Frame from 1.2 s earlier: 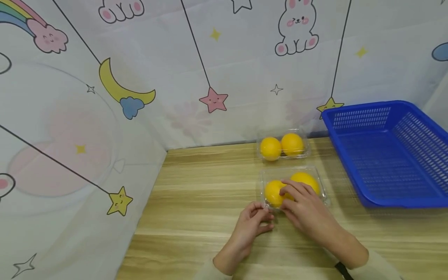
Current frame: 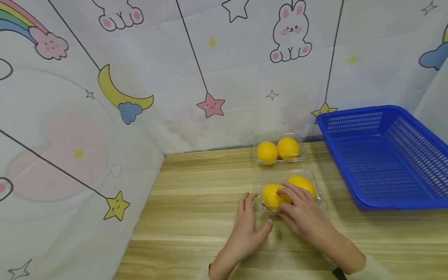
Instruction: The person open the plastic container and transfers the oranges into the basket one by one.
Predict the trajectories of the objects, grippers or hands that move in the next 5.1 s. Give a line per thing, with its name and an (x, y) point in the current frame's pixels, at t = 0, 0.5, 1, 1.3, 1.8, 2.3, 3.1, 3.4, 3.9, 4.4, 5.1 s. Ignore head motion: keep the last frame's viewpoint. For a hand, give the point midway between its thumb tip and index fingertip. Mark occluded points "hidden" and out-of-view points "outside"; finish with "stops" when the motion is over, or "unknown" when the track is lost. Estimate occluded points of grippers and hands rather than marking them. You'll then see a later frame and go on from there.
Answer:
left hand: (262, 206) (273, 205) (274, 204) (276, 203) (296, 200) (297, 198) (297, 197) (296, 197) (296, 197) (295, 197) (293, 194)
right hand: (274, 212) (275, 209) (296, 197) (304, 201) (306, 200) (315, 199) (315, 206) (314, 205) stops

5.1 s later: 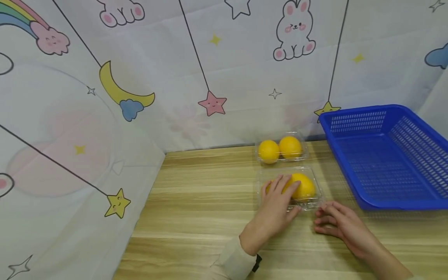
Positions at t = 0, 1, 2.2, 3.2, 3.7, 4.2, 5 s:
clear plastic clamshell container: (290, 188) (288, 180) stops
left hand: (295, 194) (257, 173) (263, 213) unknown
right hand: (313, 205) (313, 206) (322, 208) (269, 191) (263, 192) stops

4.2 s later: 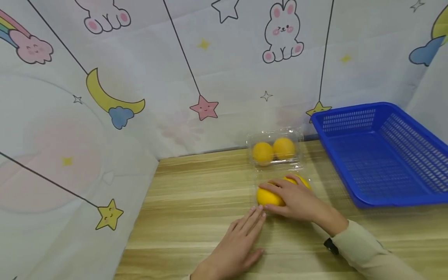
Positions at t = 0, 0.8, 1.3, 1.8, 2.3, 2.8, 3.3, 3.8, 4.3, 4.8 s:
yellow-orange oval fruit: (270, 195) (271, 194) (271, 185) (299, 178) (333, 166) (365, 164) (368, 174) (365, 179) stops
right hand: (257, 195) (258, 193) (261, 188) (287, 180) (322, 167) (352, 161) (356, 167) (352, 173) stops

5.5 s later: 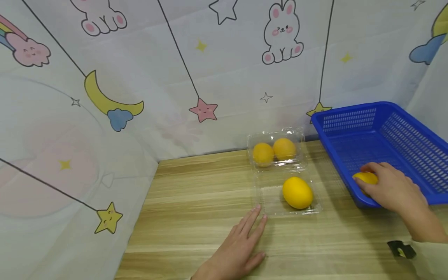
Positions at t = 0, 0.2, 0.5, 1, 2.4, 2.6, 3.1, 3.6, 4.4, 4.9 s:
yellow-orange oval fruit: (367, 181) (367, 182) (368, 182) (371, 184) (370, 190) stops
right hand: (352, 173) (351, 174) (352, 174) (356, 176) (319, 173) (302, 179) (284, 187) (278, 191) (276, 191) (280, 184)

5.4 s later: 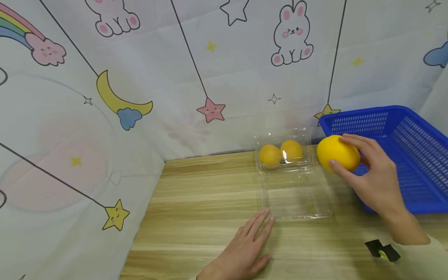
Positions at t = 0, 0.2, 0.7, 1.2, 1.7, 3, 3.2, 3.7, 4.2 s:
yellow-orange oval fruit: (338, 154) (352, 150) (367, 152) (363, 162) (360, 163) (357, 167) (358, 166) stops
right hand: (328, 152) (341, 148) (357, 145) (352, 149) (354, 150) (351, 160) (351, 160) (351, 150) (309, 180)

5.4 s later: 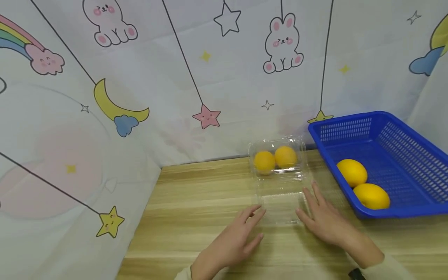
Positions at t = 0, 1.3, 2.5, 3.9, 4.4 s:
clear plastic clamshell container: (281, 189) (264, 191) (236, 189) (224, 179) (221, 178)
left hand: (260, 220) (246, 205) (216, 202) (201, 192) (197, 192)
right hand: (294, 197) (276, 201) (247, 201) (230, 189) (225, 186)

